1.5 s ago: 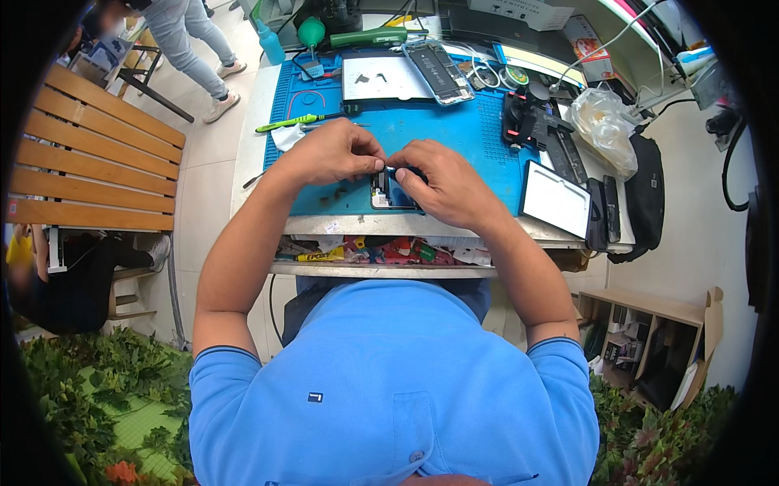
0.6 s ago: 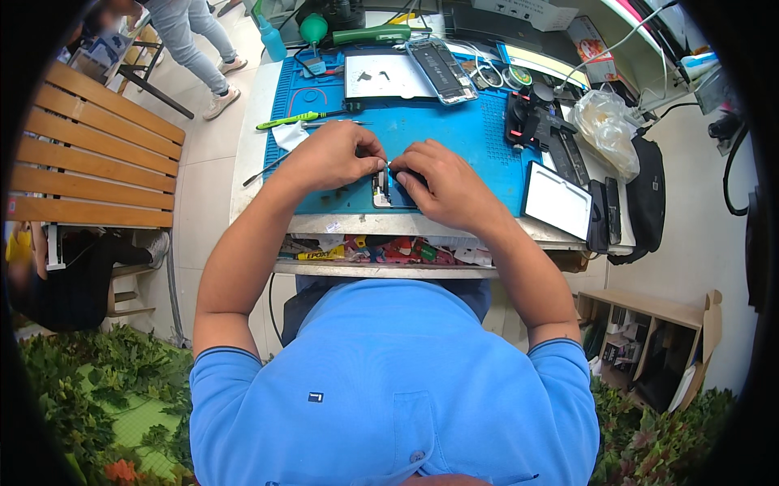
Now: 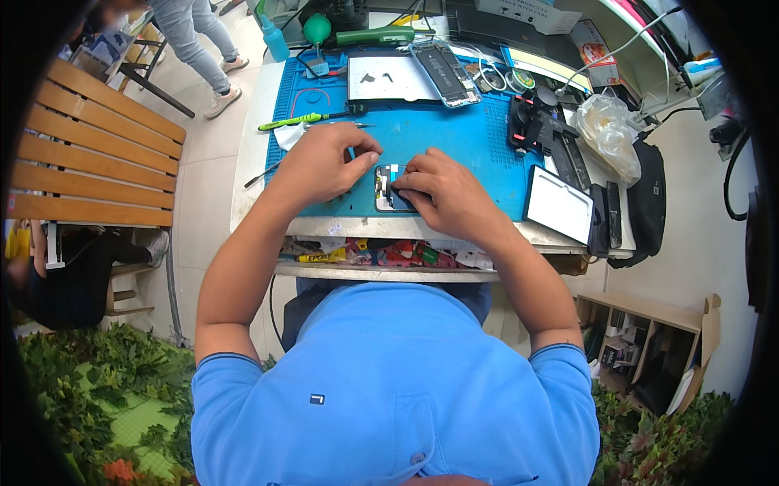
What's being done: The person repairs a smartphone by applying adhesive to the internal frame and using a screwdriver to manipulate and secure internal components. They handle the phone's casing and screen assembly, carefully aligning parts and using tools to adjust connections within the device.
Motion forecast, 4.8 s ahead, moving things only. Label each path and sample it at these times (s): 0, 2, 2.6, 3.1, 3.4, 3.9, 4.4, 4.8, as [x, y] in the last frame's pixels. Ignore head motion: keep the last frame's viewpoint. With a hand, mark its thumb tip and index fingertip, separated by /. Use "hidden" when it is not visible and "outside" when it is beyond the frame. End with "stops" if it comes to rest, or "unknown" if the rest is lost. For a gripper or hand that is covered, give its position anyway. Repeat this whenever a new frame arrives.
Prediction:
left hand: [373, 162]/[376, 153] [365, 204]/[379, 192] [366, 204]/[378, 192] [364, 204]/[377, 191] [351, 199]/[365, 184] [361, 204]/[375, 192] [266, 134]/[273, 117] [294, 159]/[301, 145]
right hand: [410, 195]/[400, 188] [424, 190]/[397, 179] [417, 199]/[393, 188] [422, 200]/[392, 192] [425, 201]/[392, 192] [430, 198]/[394, 190] stops

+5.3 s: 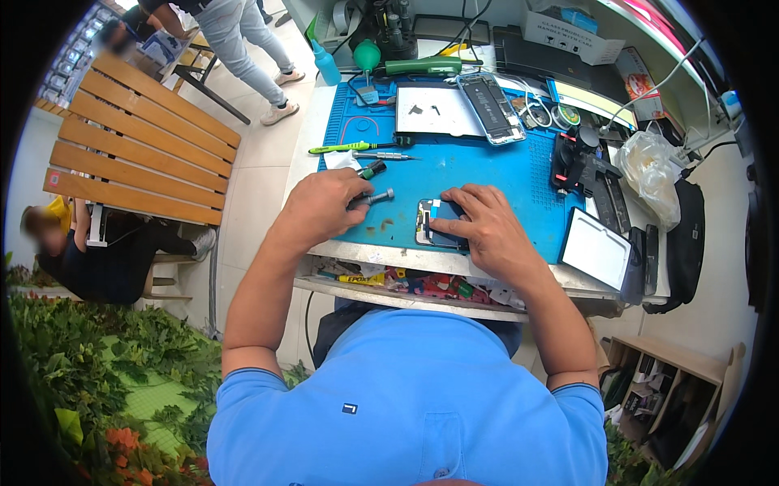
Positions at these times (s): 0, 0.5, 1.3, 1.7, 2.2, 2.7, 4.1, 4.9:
gray-handled precision screwdriver: [369, 200] [359, 195] [347, 148] [423, 131] [428, 123] [433, 125] [358, 173] [358, 172]
left hand: [361, 208]/[368, 192] [360, 204]/[366, 185] [353, 153]/[346, 138] [430, 144]/[411, 106] [432, 136]/[412, 98] [436, 140]/[419, 102] [384, 174]/[352, 142] [385, 175]/[352, 142]

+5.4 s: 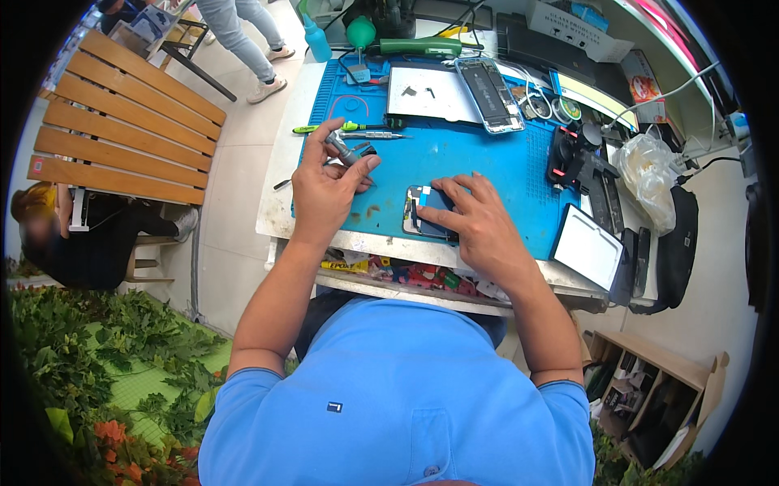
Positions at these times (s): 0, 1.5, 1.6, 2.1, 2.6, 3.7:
gray-handled precision screwdriver: [347, 156] [388, 167] [387, 167] [382, 186] [388, 192] hidden
left hand: [374, 158]/[344, 122] [409, 183]/[391, 131] [409, 183]/[389, 131] [403, 202]/[384, 153] [407, 206]/[391, 157] [402, 223]/[433, 196]

